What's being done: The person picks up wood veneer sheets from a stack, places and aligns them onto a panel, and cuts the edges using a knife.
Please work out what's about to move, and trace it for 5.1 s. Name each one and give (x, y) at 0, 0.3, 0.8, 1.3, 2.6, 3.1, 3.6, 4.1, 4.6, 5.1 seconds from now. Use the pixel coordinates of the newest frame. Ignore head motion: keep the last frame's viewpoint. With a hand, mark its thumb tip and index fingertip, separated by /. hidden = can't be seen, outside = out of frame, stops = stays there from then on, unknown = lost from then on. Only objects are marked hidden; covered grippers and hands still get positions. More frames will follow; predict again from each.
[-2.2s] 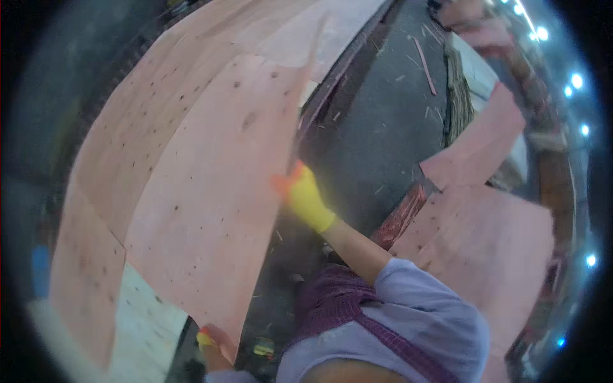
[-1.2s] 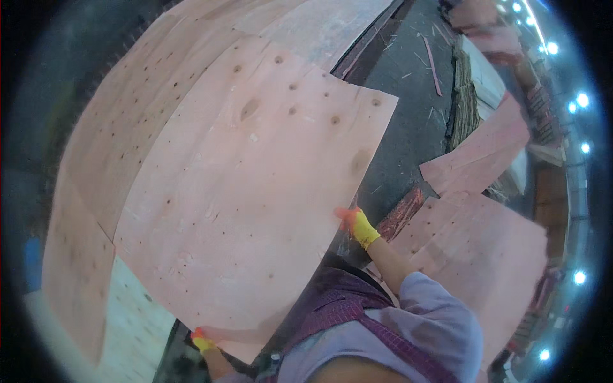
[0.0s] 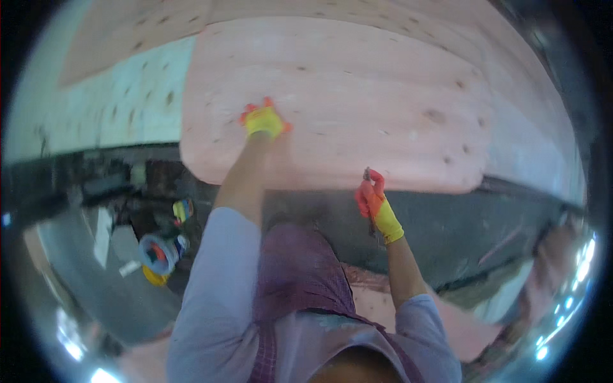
large pink veneer sheet: (335, 105) (351, 115) stops
wide pink veneer offcut: hidden hidden hidden hidden (378, 183) (378, 183) (396, 186) (378, 200) (303, 236) (225, 278)
metal knife: (370, 199) (231, 150) (189, 143) (276, 141) (437, 165) (434, 150) (431, 135) (431, 132) (431, 151) (397, 226)
left hand: (285, 126)/(266, 103) (280, 98)/(271, 95) (269, 96)/(271, 93) (279, 107)/(261, 101) (343, 174)/(348, 150) (330, 168)/(333, 144) (348, 166)/(345, 146) (324, 193)/(323, 188) (313, 248)/(312, 245) outside
right hand: (369, 186)/(372, 174) (239, 152)/(242, 145) (197, 144)/(199, 141) (284, 150)/(286, 145) (444, 171)/(447, 167) (503, 184)/(505, 182) (431, 149)/(434, 134) (430, 151)/(434, 134) (430, 158)/(433, 145) (390, 235)/(380, 224)

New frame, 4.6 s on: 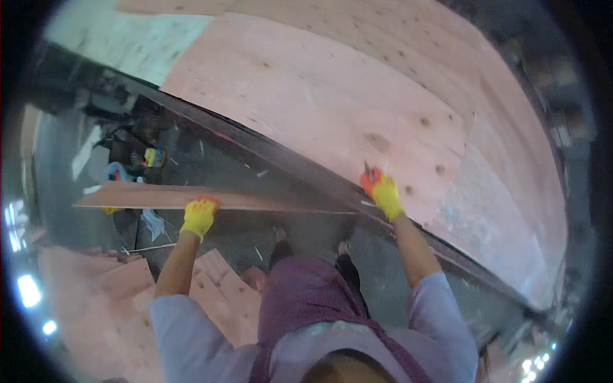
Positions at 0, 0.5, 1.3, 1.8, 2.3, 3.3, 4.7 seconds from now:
wide pink veneer offcut: (211, 199) (134, 188) (66, 160) (70, 101) (115, 8) (160, 49) (159, 53)
metal knife: (369, 175) (277, 215) hidden hidden (173, 95) (181, 77) (200, 71)
left hand: (212, 212)/(213, 209) (68, 268)/(64, 258) (28, 223)/(24, 219) unknown
right hand: (364, 182)/(373, 171) (264, 218)/(264, 207) (234, 108)/(232, 112) (236, 112)/(236, 114) (189, 63)/(182, 73) (177, 65)/(189, 69) (192, 73)/(198, 80)

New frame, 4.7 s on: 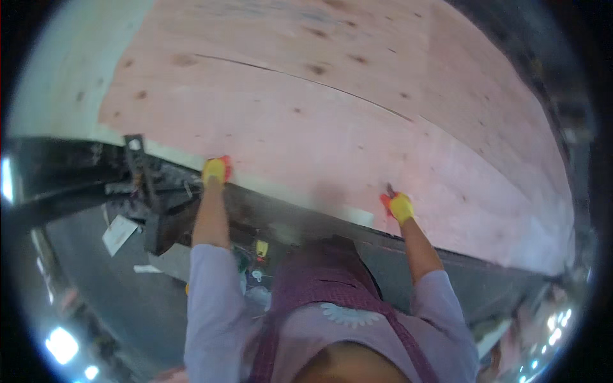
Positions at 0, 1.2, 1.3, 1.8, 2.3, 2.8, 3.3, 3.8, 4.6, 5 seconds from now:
wide pink veneer offcut: (268, 134) (238, 108) stops
metal knife: (392, 194) (349, 197) (333, 205) (280, 196) (180, 167) (122, 133) (95, 95) (108, 89) (101, 143) (104, 171)
left hand: (225, 157)/(226, 164) (247, 187)/(246, 168) (231, 181)/(229, 165) (164, 211)/(161, 199) (139, 211)/(137, 203) (114, 213)/(114, 208) (121, 237)/(119, 234) (104, 203)/(104, 200) (88, 130)/(89, 119) (89, 123)/(88, 128)
right hand: (384, 198)/(391, 205) (342, 191)/(342, 189) (328, 197)/(329, 192) (274, 191)/(277, 185) (178, 162)/(186, 155) (120, 136)/(123, 129) (92, 98)/(94, 94) (107, 84)/(109, 86) (101, 135)/(104, 141) (103, 166)/(109, 160)

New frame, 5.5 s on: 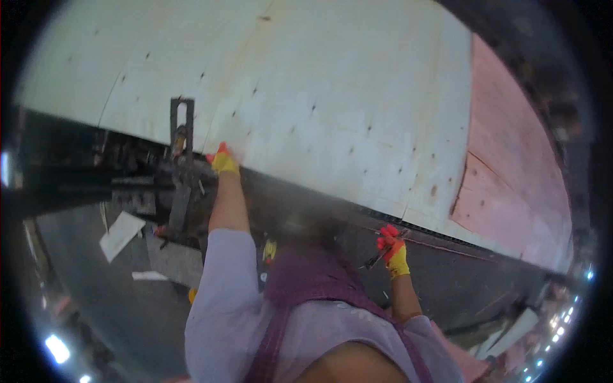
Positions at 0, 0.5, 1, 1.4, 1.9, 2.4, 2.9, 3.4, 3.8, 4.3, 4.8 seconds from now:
metal knife: (383, 251) (379, 261) (372, 232) (376, 224) (384, 228) (391, 232) (409, 319) (412, 328) (420, 346) (426, 363) hidden
left hand: (231, 142)/(219, 147) (221, 142)/(227, 138) (224, 144)/(226, 143) (230, 149)/(228, 150) (228, 144)/(230, 148) (332, 170)/(327, 149) (390, 216)/(401, 199) (435, 232)/(433, 225) (481, 304)/(481, 299) (464, 352)/(463, 349) (451, 374)/(451, 370)
right hand: (390, 242)/(391, 231) (389, 255)/(392, 245) (390, 216)/(385, 216) (387, 214)/(383, 217) (375, 211)/(377, 212) (387, 232)/(381, 233) (411, 315)/(409, 312) (413, 326)/(411, 325) (390, 327)/(388, 326) (431, 362)/(428, 360) (429, 351)/(429, 348)

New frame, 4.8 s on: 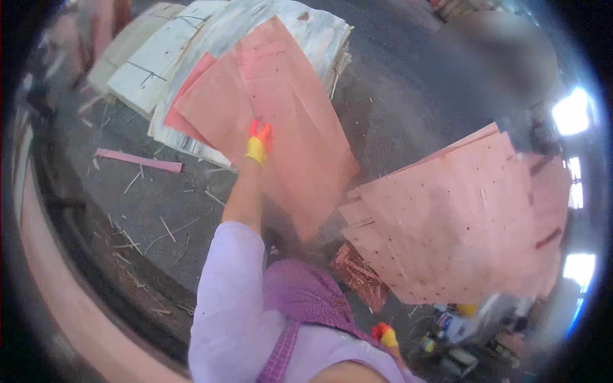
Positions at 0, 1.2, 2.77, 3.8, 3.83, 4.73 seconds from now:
narrow pink veneer strip: (268, 105) (284, 92) (193, 333) (152, 356) (146, 346) (167, 379)
narrow pink veneer strip: (292, 101) (304, 91) outside outside outside (390, 165)
left hand: (270, 127)/(258, 123) (282, 54)/(277, 37) (230, 382)/(220, 367) (194, 369)/(186, 363) (191, 363)/(183, 355) outside
right hand: (381, 324)/(378, 325) (342, 339)/(338, 339) (240, 327)/(225, 314) outside/(219, 373) outside/(218, 374) (412, 94)/(413, 67)

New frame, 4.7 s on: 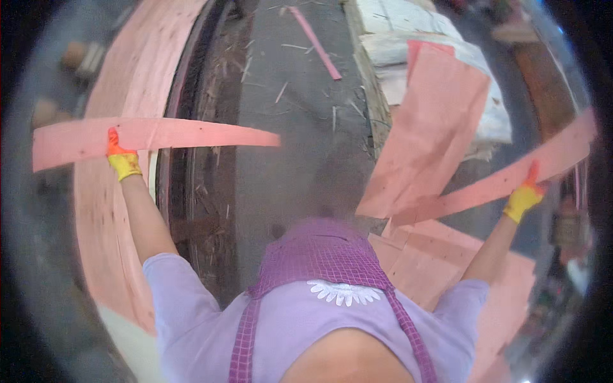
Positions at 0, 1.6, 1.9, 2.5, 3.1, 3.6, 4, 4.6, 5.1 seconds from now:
metal knife: hidden (171, 169) (170, 169) (174, 168) (173, 177) (181, 167) (242, 242) (372, 350) (432, 380)
narrow pink veneer strip: (158, 133) (147, 247) (145, 240) (140, 214) (140, 220) (141, 198) (141, 198) hidden hidden
narrow pink veneer strip: (498, 184) hidden hidden hidden hidden (420, 122) stops
left hand: (111, 130)/(116, 123) (165, 295)/(176, 306) (182, 300)/(184, 298) (178, 295)/(182, 302) (182, 305)/(187, 313) (176, 282)/(183, 290) (174, 266)/(179, 271) (206, 242)/(206, 244) (212, 253)/(211, 252)
right hand: (531, 166)/(538, 160) (157, 160)/(161, 163) (167, 167)/(168, 170) (169, 169)/(174, 173) (170, 184)/(176, 184) (184, 175)/(188, 167) (301, 286)/(309, 286) (339, 348)/(345, 348) (426, 379)/(431, 381)

